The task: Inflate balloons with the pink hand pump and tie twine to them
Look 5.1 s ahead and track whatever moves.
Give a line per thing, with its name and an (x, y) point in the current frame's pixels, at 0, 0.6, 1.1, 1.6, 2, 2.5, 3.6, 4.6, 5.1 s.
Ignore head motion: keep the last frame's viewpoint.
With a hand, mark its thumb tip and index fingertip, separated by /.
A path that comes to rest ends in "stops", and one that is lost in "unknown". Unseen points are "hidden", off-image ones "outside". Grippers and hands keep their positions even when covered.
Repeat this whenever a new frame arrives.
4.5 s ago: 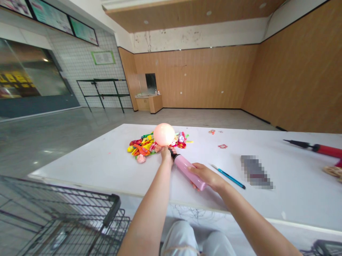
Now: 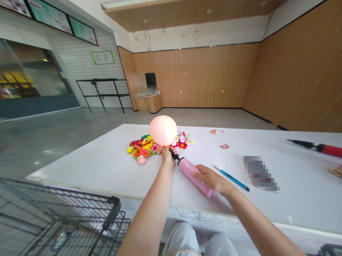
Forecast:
pink hand pump: (192, 174) (207, 188) (185, 170) (210, 187) (193, 175) (199, 180) (209, 185) (206, 185) (189, 172)
right hand: (191, 173)/(192, 176) (210, 187)/(205, 187) (185, 169)/(186, 170) (212, 185)/(206, 187) (192, 171)/(192, 175) (198, 181)/(198, 183) (210, 183)/(208, 186) (209, 186)/(206, 184) (186, 171)/(191, 173)

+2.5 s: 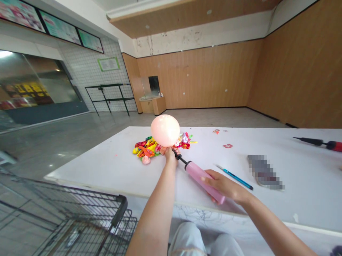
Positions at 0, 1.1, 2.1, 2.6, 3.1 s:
pink hand pump: (201, 178) (211, 183) (208, 183) (191, 171) (207, 184)
right hand: (200, 179)/(200, 181) (212, 181)/(210, 184) (210, 184)/(208, 182) (188, 170)/(193, 172) (207, 181)/(210, 186)

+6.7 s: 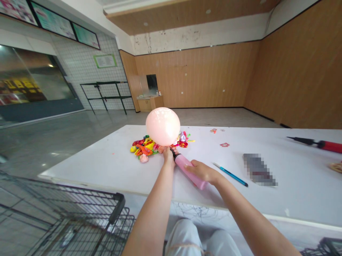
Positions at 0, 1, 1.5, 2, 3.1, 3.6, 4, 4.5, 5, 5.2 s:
pink hand pump: (188, 169) (190, 171) (199, 177) (194, 175) (196, 177) (197, 174) (194, 176) (200, 178) (192, 174) (206, 184)
right hand: (185, 167)/(189, 171) (188, 168)/(192, 173) (197, 175)/(203, 180) (193, 173)/(196, 178) (195, 175)/(198, 179) (195, 172)/(199, 176) (192, 173)/(196, 178) (198, 177)/(202, 180) (191, 173)/(195, 176) (206, 183)/(210, 188)

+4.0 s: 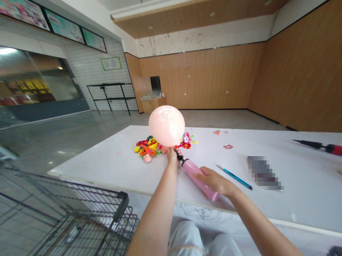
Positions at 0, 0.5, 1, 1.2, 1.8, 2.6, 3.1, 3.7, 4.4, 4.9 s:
pale pink birthday balloon: (165, 125) (165, 125) (165, 125) (165, 125) (165, 125) (169, 124) (178, 123) (178, 123) (156, 126) (159, 126)
pink hand pump: (197, 177) (203, 178) (196, 175) (210, 185) (193, 169) (197, 173) (201, 176) (205, 181) (203, 158) (222, 150)
right hand: (195, 174)/(199, 179) (202, 178)/(206, 181) (194, 174)/(198, 177) (209, 184)/(214, 190) (191, 167)/(195, 170) (188, 155)/(191, 160) (186, 155)/(186, 157) (186, 159)/(188, 163) (202, 144)/(202, 142) (211, 149)/(208, 145)

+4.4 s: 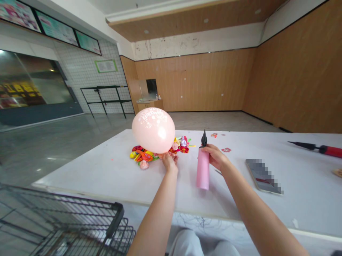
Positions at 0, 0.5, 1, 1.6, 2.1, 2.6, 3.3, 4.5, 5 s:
pale pink birthday balloon: (153, 131) (157, 131) (164, 130) (162, 130) (167, 128) (199, 126) (200, 122) (201, 123) (198, 124)
pink hand pump: (203, 165) (222, 154) (221, 159) (221, 160) (226, 164) stops
left hand: (171, 152)/(170, 154) (171, 151)/(170, 154) (171, 152)/(170, 154) (172, 151)/(171, 153) (179, 147)/(177, 150) (190, 150)/(190, 155) (197, 155)/(195, 161) (197, 155)/(197, 156) (194, 156)/(196, 161)
right hand: (201, 149)/(201, 146) (210, 153)/(207, 149) (211, 160)/(210, 151) (211, 160)/(211, 151) (196, 151)/(195, 151) (189, 152)/(191, 160) (194, 152)/(194, 154) (195, 150)/(197, 153) (192, 153)/(196, 155)

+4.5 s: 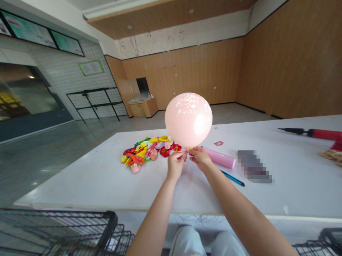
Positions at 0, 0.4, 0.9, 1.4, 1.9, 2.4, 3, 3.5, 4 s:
pale pink birthday balloon: (189, 120) (186, 122) (151, 128) (160, 132) (171, 136) (171, 136) (164, 135) (159, 136) (173, 132)
length of beige twine: hidden hidden outside outside outside outside (202, 239) (184, 157) (187, 158)
left hand: (188, 154)/(188, 155) (185, 155)/(188, 159) (174, 154)/(176, 156) unknown
right hand: (185, 149)/(188, 151) (182, 152)/(187, 154) (187, 150)/(187, 151) (205, 229)/(200, 230) outside outside (198, 243)/(200, 243) (181, 160)/(182, 162) (184, 149)/(184, 154)

